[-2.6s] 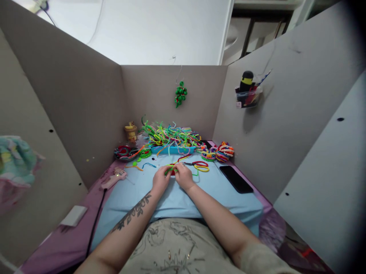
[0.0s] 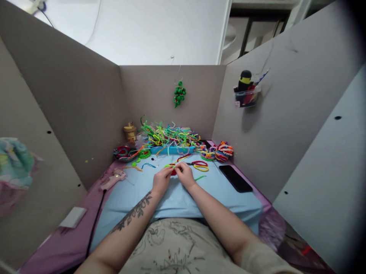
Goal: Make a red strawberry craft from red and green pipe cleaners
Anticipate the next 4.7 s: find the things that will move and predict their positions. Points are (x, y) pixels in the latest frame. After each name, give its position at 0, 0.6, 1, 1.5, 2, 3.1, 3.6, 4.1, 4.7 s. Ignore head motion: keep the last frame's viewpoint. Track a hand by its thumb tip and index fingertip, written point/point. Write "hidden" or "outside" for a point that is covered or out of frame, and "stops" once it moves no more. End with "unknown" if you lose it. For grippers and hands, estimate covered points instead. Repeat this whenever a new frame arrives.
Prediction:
green pipe cleaner coiled on a thin white stick: (173, 167) (173, 167) (171, 167) (171, 168) (171, 168) (172, 167) (170, 172) stops

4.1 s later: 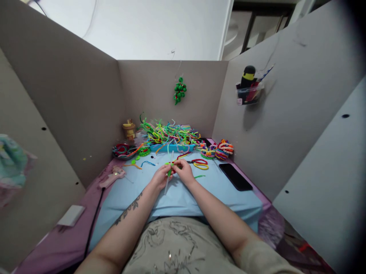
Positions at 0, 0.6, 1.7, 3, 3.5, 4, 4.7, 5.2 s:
green pipe cleaner coiled on a thin white stick: (170, 171) (169, 172) (169, 171) (171, 170) (172, 166) stops

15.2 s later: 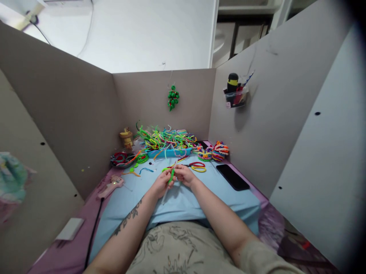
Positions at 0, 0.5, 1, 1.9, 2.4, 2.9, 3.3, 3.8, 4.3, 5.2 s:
left hand: (173, 173)/(175, 170) (172, 172)/(170, 175) (171, 170)/(172, 176) (172, 172)/(171, 173) (172, 171)/(172, 175) (174, 172)/(176, 176) (175, 173)/(172, 174) (172, 171)/(171, 175) (175, 174)/(177, 177) (172, 171)/(170, 174)

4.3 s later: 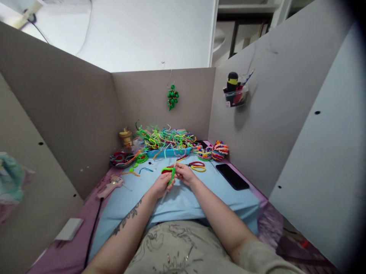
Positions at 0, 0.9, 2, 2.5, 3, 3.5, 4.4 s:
green pipe cleaner coiled on a thin white stick: (173, 174) (170, 171) (171, 174) (171, 175) (173, 174) (175, 170) (168, 166)
left hand: (174, 173)/(176, 177) (171, 171)/(170, 173) (174, 172)/(173, 173) (174, 173)/(173, 176) (174, 172)/(175, 174) (175, 173)/(176, 175) (170, 169)/(170, 171)

